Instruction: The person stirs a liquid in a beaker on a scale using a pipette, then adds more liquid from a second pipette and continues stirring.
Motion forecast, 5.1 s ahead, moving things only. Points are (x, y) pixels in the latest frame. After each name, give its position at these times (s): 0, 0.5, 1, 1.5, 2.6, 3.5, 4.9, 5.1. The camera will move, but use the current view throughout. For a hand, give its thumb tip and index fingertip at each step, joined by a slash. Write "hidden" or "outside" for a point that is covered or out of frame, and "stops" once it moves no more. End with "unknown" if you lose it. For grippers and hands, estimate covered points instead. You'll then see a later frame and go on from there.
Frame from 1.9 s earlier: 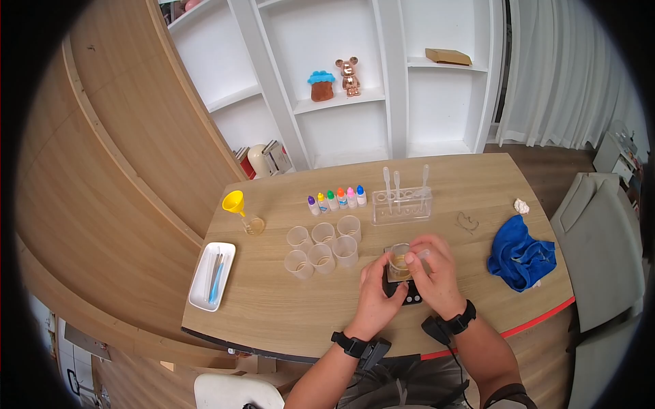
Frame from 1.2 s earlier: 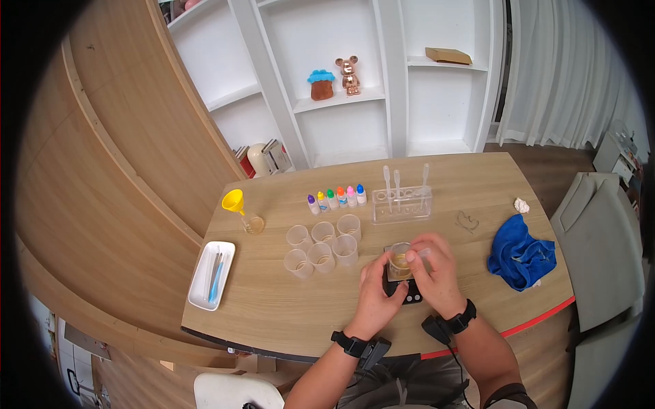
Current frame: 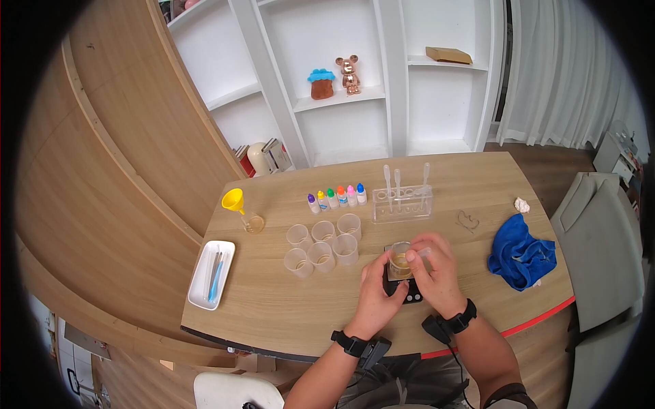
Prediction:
right hand: (408, 254)/(413, 252) (407, 257)/(412, 253) (408, 255)/(412, 253) (408, 254)/(412, 253) (425, 247)/(425, 241) (412, 253)/(417, 251) stops

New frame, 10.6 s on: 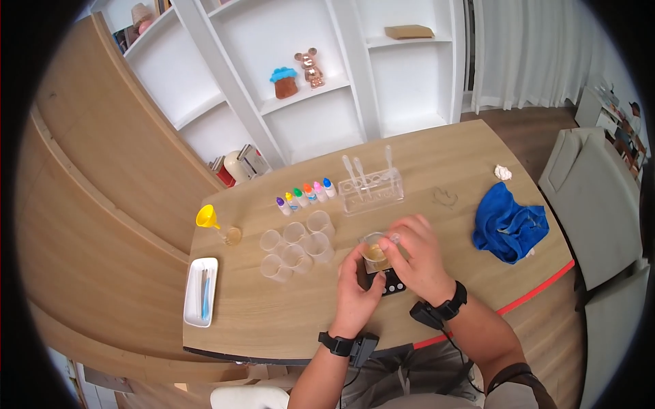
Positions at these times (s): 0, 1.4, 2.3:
left hand: (381, 275)/(364, 245) (390, 261)/(367, 238) (391, 263)/(369, 237)

